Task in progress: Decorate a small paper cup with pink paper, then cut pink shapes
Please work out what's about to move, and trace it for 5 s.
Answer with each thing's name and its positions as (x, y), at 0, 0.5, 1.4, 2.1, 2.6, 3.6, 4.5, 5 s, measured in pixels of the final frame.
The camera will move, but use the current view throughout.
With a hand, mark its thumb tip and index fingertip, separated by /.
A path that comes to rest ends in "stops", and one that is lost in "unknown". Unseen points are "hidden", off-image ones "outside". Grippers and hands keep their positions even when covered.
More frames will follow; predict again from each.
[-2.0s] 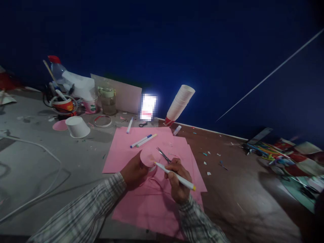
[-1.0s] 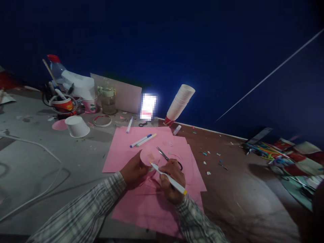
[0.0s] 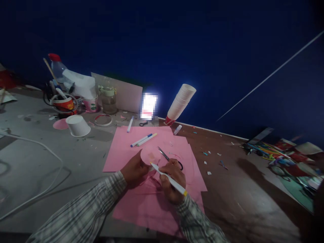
white marker with yellow ends: (169, 179) (168, 179) (181, 170) (172, 177) (173, 177) (168, 159) stops
left hand: (154, 166)/(154, 154) (155, 166)/(155, 156) (154, 163)/(150, 151) (153, 164)/(151, 151) (153, 163)/(151, 152) (155, 167)/(155, 149) (149, 162)/(153, 150) (151, 163)/(153, 147)
right hand: (163, 175)/(159, 172) (161, 175)/(158, 171) (179, 170)/(173, 156) (167, 172)/(159, 168) (168, 171)/(161, 167) (162, 161)/(163, 148) (162, 163)/(164, 148) (161, 163)/(165, 149)

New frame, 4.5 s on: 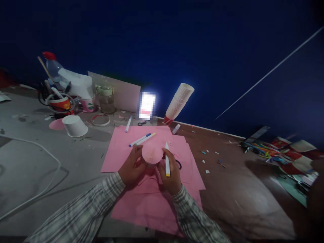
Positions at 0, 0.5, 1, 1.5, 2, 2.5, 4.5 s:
white marker with yellow ends: (167, 160) (167, 160) (164, 164) (181, 172) (174, 173) (173, 172) (173, 170)
left hand: (147, 162)/(151, 150) (149, 162)/(151, 147) (151, 167)/(152, 149) (152, 161)/(149, 147) (150, 162)/(150, 149) stops
right hand: (160, 163)/(163, 148) (159, 163)/(163, 149) (156, 165)/(160, 152) (183, 171)/(171, 159) (170, 169)/(165, 167) (169, 167)/(164, 166) (170, 165)/(164, 165)

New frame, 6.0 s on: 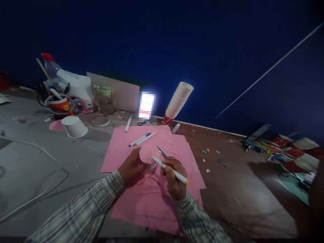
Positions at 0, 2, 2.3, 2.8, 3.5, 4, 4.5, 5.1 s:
right hand: (167, 165)/(162, 165) (168, 167)/(163, 167) (168, 168)/(162, 168) (174, 167)/(167, 167) (167, 168)/(162, 168) (165, 169)/(160, 169) (172, 167)/(165, 167) (165, 171)/(160, 170)

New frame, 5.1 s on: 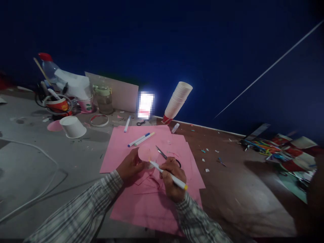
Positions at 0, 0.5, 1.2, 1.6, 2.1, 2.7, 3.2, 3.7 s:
white marker with yellow ends: (169, 175) (173, 175) (167, 174) (177, 172) (173, 171) (173, 173) (173, 170) (183, 161)
right hand: (164, 171)/(159, 170) (169, 168)/(163, 169) (163, 169)/(158, 168) (173, 167)/(167, 167) (170, 166)/(164, 166) (169, 167)/(164, 167) (169, 165)/(163, 165) (182, 158)/(176, 148)

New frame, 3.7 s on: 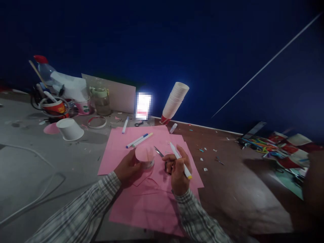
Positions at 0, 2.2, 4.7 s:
white marker with yellow ends: (181, 161) (161, 154) (191, 178)
left hand: (150, 162)/(148, 149) (149, 161)/(146, 147) (128, 162)/(133, 154)
right hand: (179, 158)/(174, 148) (156, 156)/(156, 145) (157, 176)/(161, 159)

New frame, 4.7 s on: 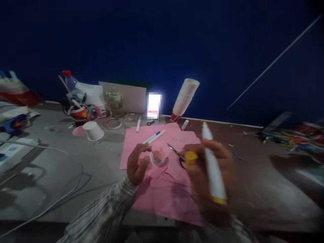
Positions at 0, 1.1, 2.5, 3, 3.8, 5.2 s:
white marker with yellow ends: (213, 164) (180, 145) (182, 126) (147, 118) (140, 123) (140, 123)
yellow marker cap: (191, 158) (151, 149) (169, 117) (155, 123) (139, 130) (139, 130)
white marker with light blue ends: (138, 125) (138, 125) (138, 125) (138, 125) (132, 123) (179, 164)
left hand: (149, 155)/(152, 148) (150, 149)/(154, 144) (140, 143)/(144, 140) (141, 144)/(145, 144) (140, 145)/(145, 145) (162, 170)/(161, 167)
right hand: (179, 164)/(181, 149) (175, 141)/(164, 145) (171, 129)/(168, 123) (152, 128)/(147, 127) (134, 121)/(134, 121) (164, 166)/(163, 166)

